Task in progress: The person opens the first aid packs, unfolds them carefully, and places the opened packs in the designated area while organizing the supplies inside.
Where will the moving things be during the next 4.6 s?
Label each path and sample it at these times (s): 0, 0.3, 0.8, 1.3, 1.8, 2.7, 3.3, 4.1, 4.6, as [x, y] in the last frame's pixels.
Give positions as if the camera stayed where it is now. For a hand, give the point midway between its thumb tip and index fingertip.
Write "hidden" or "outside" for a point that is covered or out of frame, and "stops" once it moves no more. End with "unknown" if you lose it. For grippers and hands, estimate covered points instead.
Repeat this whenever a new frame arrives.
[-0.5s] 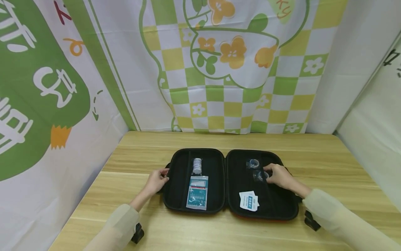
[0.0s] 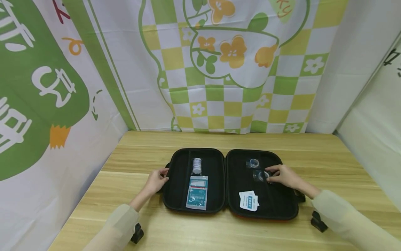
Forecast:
wrapped roll of medical tape: [263, 176] [258, 177] [255, 176] stops
right hand: [268, 175] [266, 175] [263, 174] [261, 174] [267, 174] [259, 184] [251, 195] [249, 201] [249, 200]

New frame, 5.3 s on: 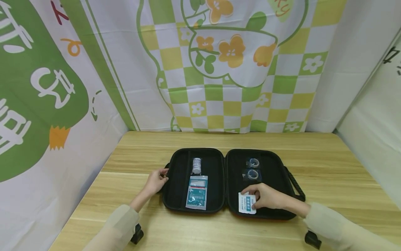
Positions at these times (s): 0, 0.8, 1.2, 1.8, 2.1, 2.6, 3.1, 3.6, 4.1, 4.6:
white and teal wipe packet: [247, 203] [255, 194] [262, 189] [272, 186] [277, 184] [279, 185] [275, 188] [268, 189] [261, 191] [256, 189]
right hand: [248, 199] [258, 187] [264, 182] [274, 179] [278, 177] [282, 178] [277, 181] [272, 183] [268, 185] [264, 184]

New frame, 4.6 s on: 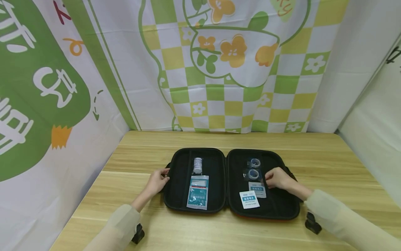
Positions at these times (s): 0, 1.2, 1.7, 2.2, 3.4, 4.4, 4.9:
right hand: [265, 184] [267, 180] [271, 178] [265, 180] [252, 195] stops

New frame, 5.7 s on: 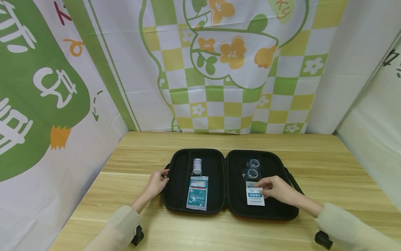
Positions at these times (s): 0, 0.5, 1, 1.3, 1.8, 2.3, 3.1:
white and teal wipe packet: [255, 196] [266, 194] [277, 193] [282, 194] [283, 199] [278, 203] [265, 206]
right hand: [259, 189] [269, 188] [279, 187] [285, 187] [287, 192] [282, 195] [274, 198]

